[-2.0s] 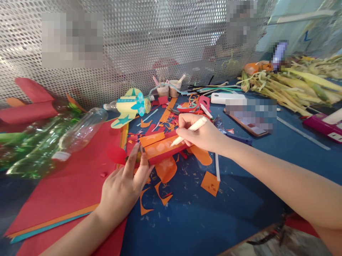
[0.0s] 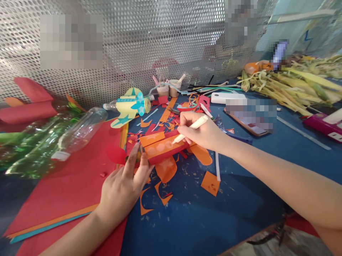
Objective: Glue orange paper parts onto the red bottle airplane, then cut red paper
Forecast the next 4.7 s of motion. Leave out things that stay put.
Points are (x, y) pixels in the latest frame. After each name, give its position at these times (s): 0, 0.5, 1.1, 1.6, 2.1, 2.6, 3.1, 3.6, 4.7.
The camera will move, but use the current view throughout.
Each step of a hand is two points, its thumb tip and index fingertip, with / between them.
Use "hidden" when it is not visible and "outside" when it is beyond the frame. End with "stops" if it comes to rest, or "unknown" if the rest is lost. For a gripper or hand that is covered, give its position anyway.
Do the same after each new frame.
white marker pen: (190, 130) (190, 130) (189, 130) (189, 131) (190, 131) (194, 121) (194, 123) (193, 126) (193, 128)
left hand: (149, 165)/(151, 147) (148, 164)/(147, 153) (148, 166)/(150, 149) (148, 165)/(150, 148) (148, 165)/(149, 151) (148, 165)/(146, 153) stops
right hand: (178, 131)/(186, 131) (177, 131)/(185, 131) (177, 131)/(184, 131) (177, 132)/(185, 132) (177, 132)/(186, 132) (181, 113)/(189, 125) (177, 124)/(188, 125) (178, 129)/(187, 128) (178, 130)/(186, 129)

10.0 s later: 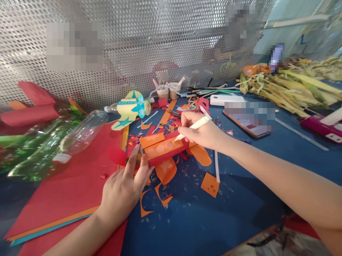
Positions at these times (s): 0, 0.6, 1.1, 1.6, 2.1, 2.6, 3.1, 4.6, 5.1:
white marker pen: (193, 129) (194, 127) (194, 127) (195, 124) (193, 127) (193, 122) (191, 126) (201, 129) (207, 130)
left hand: (148, 166)/(146, 157) (148, 167)/(147, 154) (148, 167)/(148, 154) (148, 166)/(144, 157) (140, 168)/(145, 157) (142, 167)/(145, 156) (143, 165)/(143, 153) (152, 167)/(145, 151) (150, 168)/(147, 153)
right hand: (179, 130)/(187, 129) (181, 129)/(189, 128) (181, 129)/(190, 129) (182, 125)/(190, 126) (181, 129)/(189, 128) (180, 116)/(188, 125) (174, 125)/(183, 129) (183, 122)/(194, 130) (196, 116)/(196, 129)

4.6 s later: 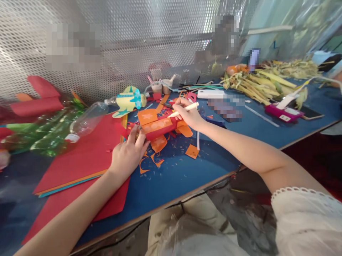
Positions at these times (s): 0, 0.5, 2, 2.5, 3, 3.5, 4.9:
white marker pen: (184, 110) (186, 109) (180, 108) (180, 110) (181, 112) (180, 114) (181, 116)
left hand: (148, 141)/(142, 132) (146, 142)/(143, 133) (138, 145)/(141, 135) (139, 144)/(143, 134) stops
right hand: (170, 105)/(179, 111) (178, 98)/(180, 110) (167, 101)/(173, 111) (170, 108)/(175, 110) (171, 111)/(178, 114) (171, 114)/(179, 115) (171, 117)/(179, 117)

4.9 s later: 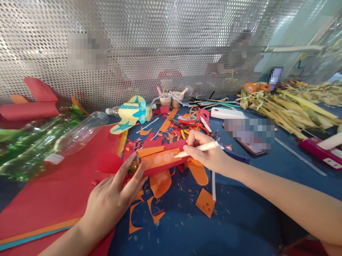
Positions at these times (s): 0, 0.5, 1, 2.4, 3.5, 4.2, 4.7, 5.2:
right hand: (182, 149)/(193, 151) (183, 150)/(194, 152) (183, 149)/(194, 150) (187, 145)/(197, 148) (189, 146)/(198, 148) (189, 146)/(199, 148) (187, 144)/(198, 147) (184, 146)/(195, 148)

